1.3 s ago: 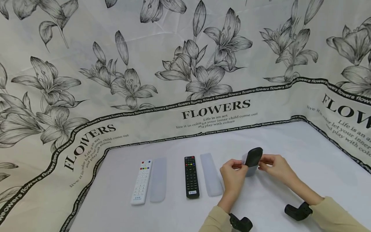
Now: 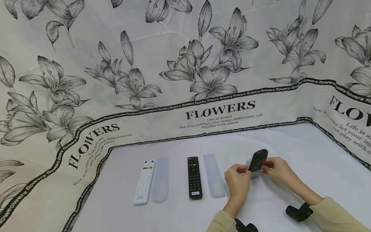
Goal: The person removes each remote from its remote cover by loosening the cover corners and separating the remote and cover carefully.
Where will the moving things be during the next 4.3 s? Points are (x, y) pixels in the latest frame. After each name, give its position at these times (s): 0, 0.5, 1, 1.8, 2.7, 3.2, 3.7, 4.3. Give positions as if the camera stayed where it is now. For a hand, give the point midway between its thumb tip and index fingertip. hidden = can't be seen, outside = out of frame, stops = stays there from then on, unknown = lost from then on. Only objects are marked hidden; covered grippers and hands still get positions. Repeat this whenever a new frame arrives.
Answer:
black rounded remote control: (257, 162) (257, 163) (256, 163) (266, 177) (261, 183) (257, 177) (255, 173) (254, 173)
translucent silicone remote cover: (253, 168) (253, 169) (251, 169) (255, 168) (252, 162) (250, 157) stops
left hand: (252, 168) (253, 170) (251, 170) (257, 171) (251, 163) (250, 158) (259, 170) (258, 170)
right hand: (266, 167) (267, 168) (265, 167) (268, 169) (263, 162) (262, 158) (261, 155) (258, 148)

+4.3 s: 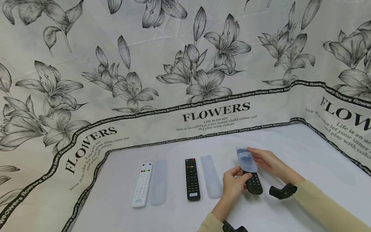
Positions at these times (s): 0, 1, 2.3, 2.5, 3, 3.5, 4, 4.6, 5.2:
black rounded remote control: (250, 173) (249, 175) (252, 181) (252, 179) (248, 176) (248, 178) (249, 180) (248, 179) (252, 181)
translucent silicone remote cover: (246, 160) (245, 161) (248, 160) (247, 159) (242, 157) (243, 156) (243, 156) (243, 153) (245, 152)
left hand: (254, 170) (252, 173) (256, 180) (256, 178) (251, 175) (253, 177) (254, 178) (252, 176) (256, 178)
right hand: (254, 148) (246, 147) (242, 144) (242, 144) (244, 149) (246, 149) (247, 149) (247, 145) (249, 144)

